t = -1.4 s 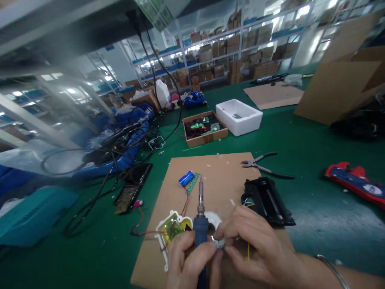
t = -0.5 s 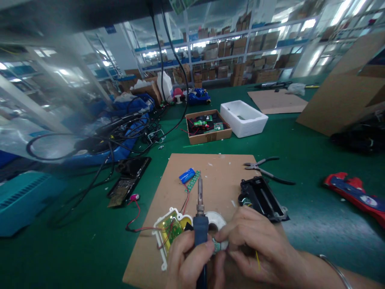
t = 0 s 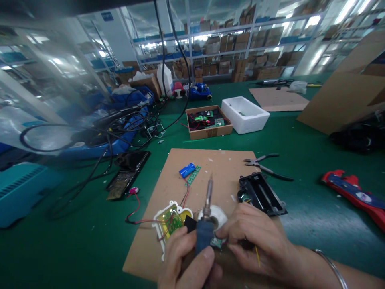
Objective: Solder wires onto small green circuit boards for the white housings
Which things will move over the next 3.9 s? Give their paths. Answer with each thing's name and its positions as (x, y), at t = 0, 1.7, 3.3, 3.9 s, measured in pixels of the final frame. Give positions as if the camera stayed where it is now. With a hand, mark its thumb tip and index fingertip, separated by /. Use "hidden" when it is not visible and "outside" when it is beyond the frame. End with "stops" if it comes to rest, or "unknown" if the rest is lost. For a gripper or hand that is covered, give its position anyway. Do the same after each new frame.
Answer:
blue-handled soldering iron: (205, 230) (174, 267) hidden (193, 220)
left hand: (200, 257)/(206, 250) (129, 268)/(138, 258) unknown
right hand: (231, 237)/(231, 248) (235, 243)/(237, 250) (236, 242)/(237, 254) (236, 241)/(240, 257)

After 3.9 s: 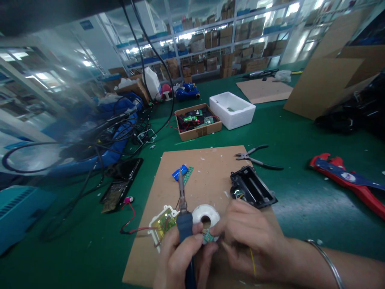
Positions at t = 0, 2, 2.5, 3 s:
blue-handled soldering iron: (185, 222) hidden hidden (165, 257)
right hand: (227, 237)/(230, 252) (225, 239)/(224, 249) stops

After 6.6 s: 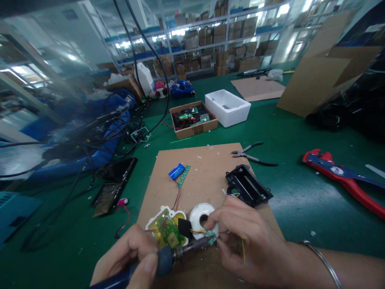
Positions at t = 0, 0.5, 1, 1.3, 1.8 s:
right hand: (225, 236)/(224, 245) (226, 237)/(221, 244) (225, 237)/(221, 244) (225, 239)/(223, 247) (234, 223)/(227, 229)

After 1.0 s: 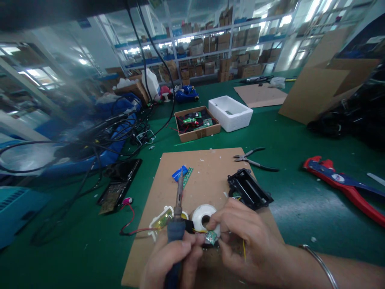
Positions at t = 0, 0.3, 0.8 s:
right hand: (226, 237)/(223, 244) (227, 240)/(224, 247) (235, 224)/(228, 229)

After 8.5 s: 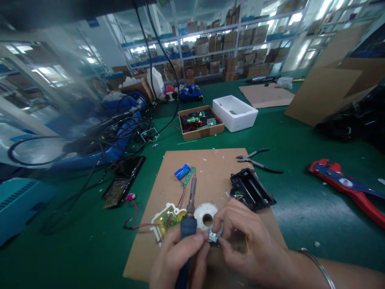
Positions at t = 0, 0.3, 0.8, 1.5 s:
blue-handled soldering iron: (188, 226) (197, 223) stops
short yellow wire: (247, 245) (247, 245) (250, 240) (225, 237)
right hand: (227, 239)/(230, 245) (234, 242)/(229, 237) (244, 252)/(240, 240) (226, 236)/(231, 245)

